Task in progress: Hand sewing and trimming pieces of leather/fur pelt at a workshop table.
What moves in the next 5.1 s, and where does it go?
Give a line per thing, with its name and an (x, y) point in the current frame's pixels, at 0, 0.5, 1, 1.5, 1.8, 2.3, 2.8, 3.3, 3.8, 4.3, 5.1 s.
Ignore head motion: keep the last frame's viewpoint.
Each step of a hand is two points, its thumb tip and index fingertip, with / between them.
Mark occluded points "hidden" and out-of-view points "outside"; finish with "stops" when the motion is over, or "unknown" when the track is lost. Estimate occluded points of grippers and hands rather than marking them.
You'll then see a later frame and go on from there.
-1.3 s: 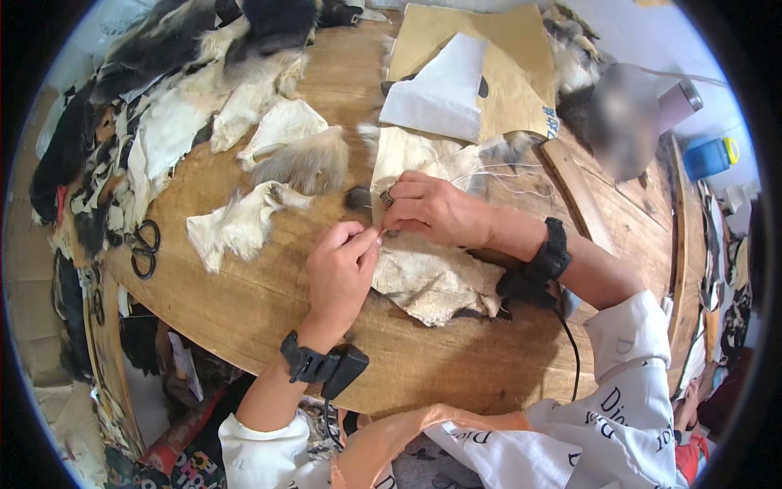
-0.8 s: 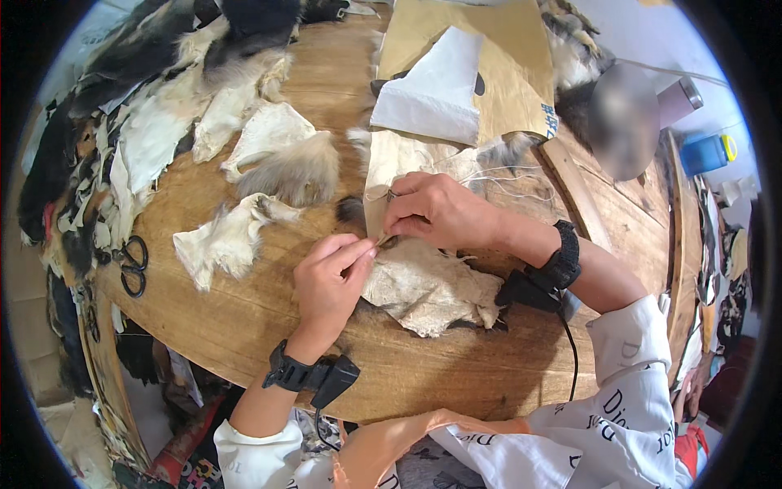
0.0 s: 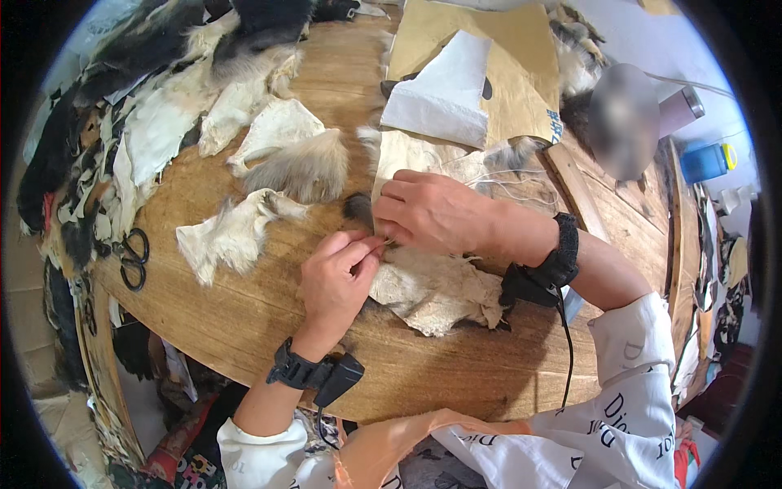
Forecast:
crumpled beige pelt piece with dark tip: (434, 289) (436, 294) (436, 292) (435, 297) (440, 300) (429, 283) (433, 284) (419, 285) (436, 284) (433, 283) (413, 289)
sewing needle with white thread: (386, 242) (390, 245) (387, 246) (371, 236) (384, 236) (585, 244) (542, 266) (418, 236) (487, 315) (489, 322) (410, 267)
right hand: (397, 232)/(393, 220) (398, 245)/(389, 218) (403, 243)/(377, 217) (399, 254)/(383, 235) (412, 265)/(400, 255) (689, 238)/(684, 231) (605, 278)/(605, 263) (430, 260)/(436, 248) (491, 349)/(489, 348) (501, 360)/(499, 348) (426, 277)/(424, 270)

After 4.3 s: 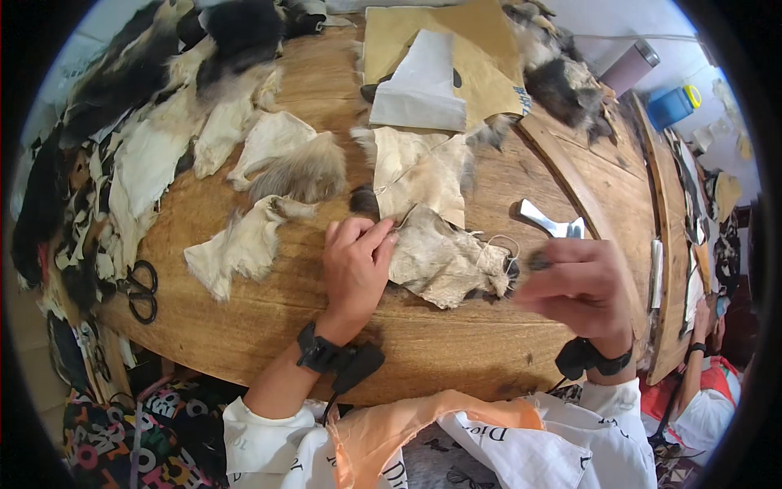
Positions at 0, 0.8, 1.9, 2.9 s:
crumpled beige pelt piece with dark tip: (445, 258) (427, 267) (433, 259) (436, 259)
sewing needle with white thread: (507, 271) (421, 247) (487, 267) (523, 275)
left hand: (390, 236)/(389, 224) (390, 228)/(392, 215) (383, 223)/(381, 220) (373, 224)/(370, 221)
right hand: (525, 304)/(521, 292) (438, 252)/(434, 247) (504, 291)/(493, 293) (533, 319)/(522, 316)

